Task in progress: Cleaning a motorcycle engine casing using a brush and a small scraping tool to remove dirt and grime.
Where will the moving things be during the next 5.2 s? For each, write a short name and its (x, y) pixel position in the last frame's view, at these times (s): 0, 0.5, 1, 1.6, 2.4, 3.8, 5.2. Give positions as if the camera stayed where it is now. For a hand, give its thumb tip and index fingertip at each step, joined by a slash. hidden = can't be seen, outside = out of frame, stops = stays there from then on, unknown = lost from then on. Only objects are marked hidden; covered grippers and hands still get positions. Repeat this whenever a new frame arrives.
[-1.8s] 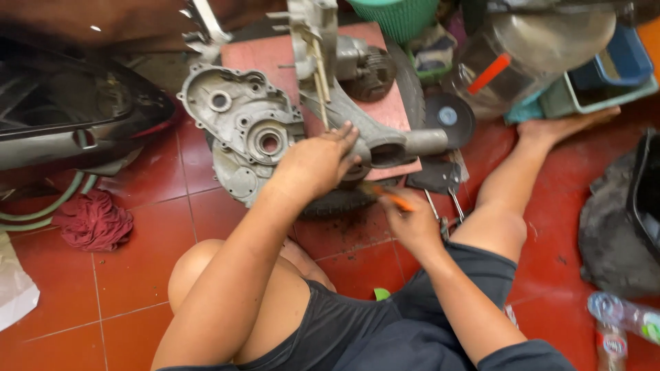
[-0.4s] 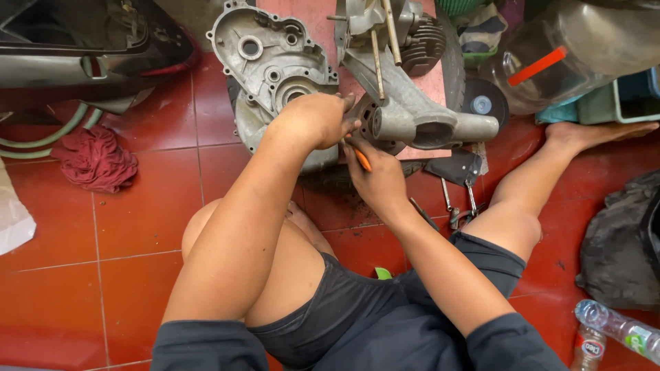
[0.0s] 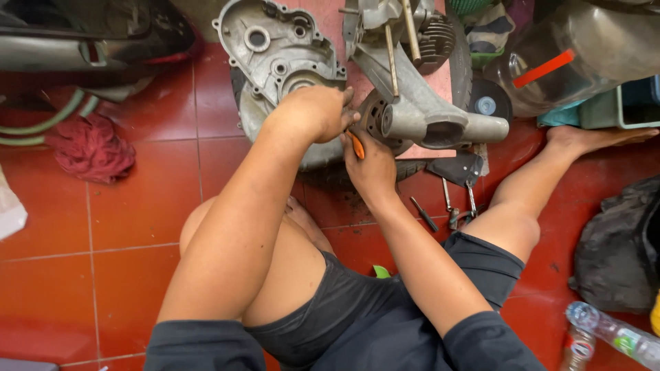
orange-handled paintbrush: (355, 143) (451, 176) (474, 167) (454, 181) (450, 164) (425, 165) (492, 122)
left hand: (351, 117)/(348, 94) (368, 131)/(364, 107) (370, 133)/(365, 113) (371, 133)/(368, 99) (377, 136)/(376, 93) (373, 142)/(369, 94) (368, 132)/(369, 89)
right hand: (345, 134)/(349, 131) (459, 175)/(450, 162) (466, 168)/(469, 152) (443, 191)/(451, 175) (445, 166)/(442, 148) (417, 140)/(415, 122) (512, 131)/(495, 117)

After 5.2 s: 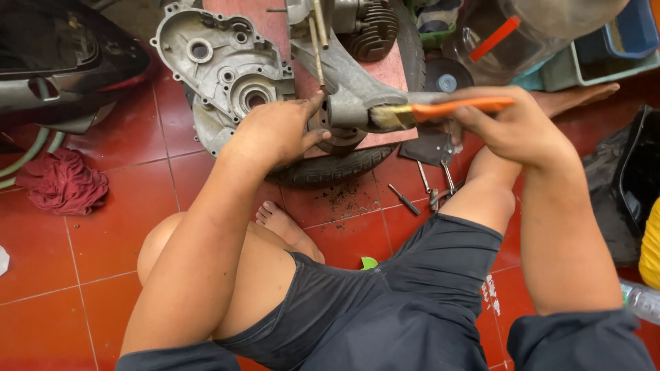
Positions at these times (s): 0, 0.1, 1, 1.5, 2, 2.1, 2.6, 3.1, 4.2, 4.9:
orange-handled paintbrush: (438, 110) (441, 121) (384, 145) (412, 137) (391, 146) (404, 132) (396, 150) (416, 157) (416, 176) (402, 165)
left hand: (322, 135)/(318, 92) (321, 134)/(316, 92) (331, 134)/(316, 95) (338, 135)/(311, 87) (343, 134)/(312, 88) (343, 135)/(314, 89) (345, 138)/(327, 98) (346, 134)/(324, 97) (345, 135)/(318, 78) (356, 116)/(321, 100)
right hand: (458, 117)/(440, 105) (456, 133)/(439, 113) (380, 159)/(376, 137) (421, 156)/(413, 128) (389, 160)/(384, 136) (406, 144)/(398, 129) (396, 153)/(395, 142) (418, 168)/(413, 149) (417, 188)/(404, 171) (395, 179)/(399, 156)

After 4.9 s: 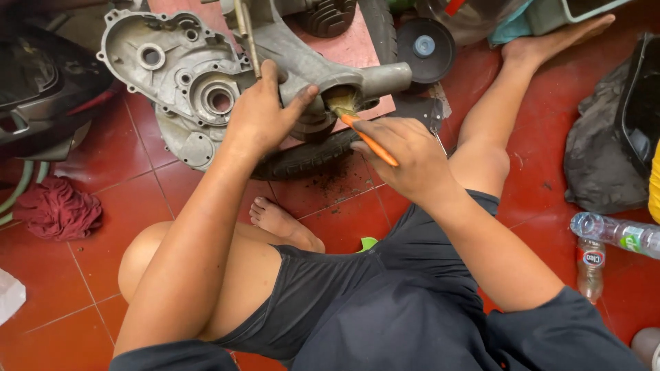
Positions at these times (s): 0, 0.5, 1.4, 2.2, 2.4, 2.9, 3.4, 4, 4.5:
orange-handled paintbrush: (361, 131) (420, 134) (425, 112) (382, 100) (370, 107) (369, 76) (372, 69) (329, 102) (363, 68)
left hand: (312, 89)/(275, 80) (310, 94)/(282, 83) (309, 79)/(281, 69) (322, 92)/(296, 67) (329, 95)/(325, 52) (320, 91)/(325, 61) (306, 94)/(314, 60) (296, 94)/(310, 61) (293, 85)/(309, 65)
right hand: (358, 148)/(355, 123) (399, 143)/(399, 123) (379, 126)/(374, 104) (358, 116)/(351, 94) (359, 119)/(342, 96) (359, 107)/(351, 89) (369, 106)/(362, 85) (346, 117)/(330, 101) (367, 96)/(359, 84)

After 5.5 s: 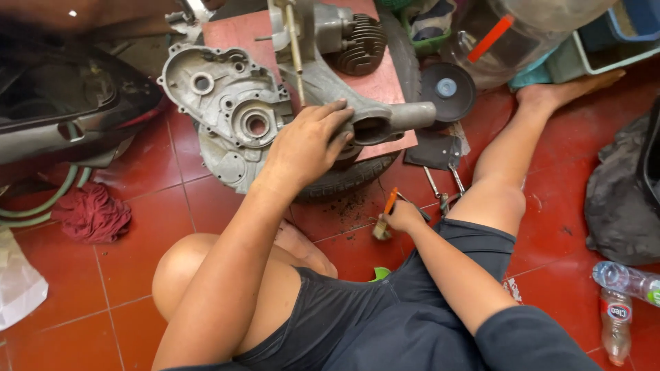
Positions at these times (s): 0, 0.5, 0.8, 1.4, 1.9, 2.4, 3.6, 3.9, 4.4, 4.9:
black-handled screwdriver: (417, 209) (417, 209) (408, 190) (379, 143) (321, 147) (293, 150) (310, 124) (288, 123) (306, 116) (302, 121)
left hand: (345, 137)/(349, 112) (348, 142)/(353, 113) (346, 134)/(350, 111) (348, 131)/(348, 107) (346, 144)/(353, 101) (356, 148)/(355, 106) stops
right hand: (383, 216)/(391, 213) (414, 209)/(417, 205) (415, 211)/(419, 205) (452, 189)/(453, 173) (431, 147)/(444, 133) (397, 180)/(407, 171) (402, 173)/(411, 171) (395, 176)/(406, 171) (403, 167)/(414, 162) (414, 165)/(422, 156)

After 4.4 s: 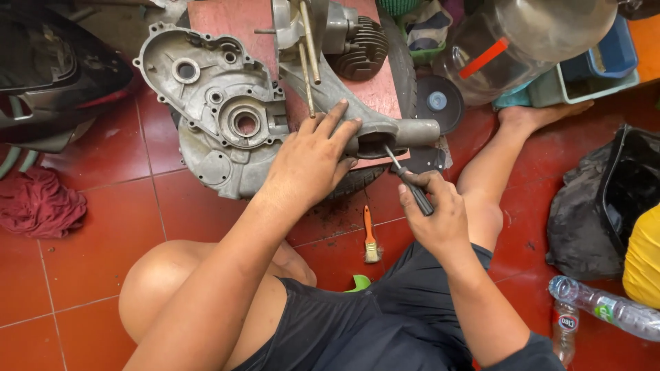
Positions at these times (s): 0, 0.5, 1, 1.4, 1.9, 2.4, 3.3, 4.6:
black-handled screwdriver: (407, 178) (422, 178) (414, 191) (408, 192) (400, 187) (403, 187) (399, 180) (403, 180)
right hand: (399, 188)/(409, 184) (410, 188)/(419, 180) (409, 198)/(415, 193) (400, 201)/(410, 200) (393, 197)/(403, 196) (395, 195)/(404, 194) (392, 186)/(398, 183) (394, 184)/(404, 182)

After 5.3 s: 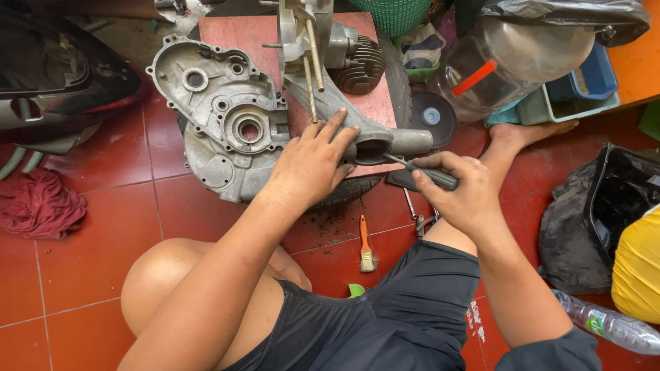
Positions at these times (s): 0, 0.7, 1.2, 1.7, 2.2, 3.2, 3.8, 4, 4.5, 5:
black-handled screwdriver: (420, 171) (395, 179) (412, 176) (392, 187) (388, 173) (410, 172) (386, 173) (390, 176) (390, 172) (387, 180)
left hand: (347, 169)/(350, 130) (346, 169)/(351, 131) (347, 169)/(352, 131) (346, 169)/(350, 129) (346, 167)/(352, 129) (344, 163)/(353, 131) (341, 157)/(353, 132) stops
right hand: (411, 176)/(415, 164) (390, 185)/(389, 172) (410, 190)/(405, 165) (388, 198)/(393, 179) (380, 179)/(386, 165) (407, 178)/(412, 169) (380, 178)/(384, 170) (392, 183)/(393, 179) (386, 176)/(389, 173) (380, 182)/(384, 177)

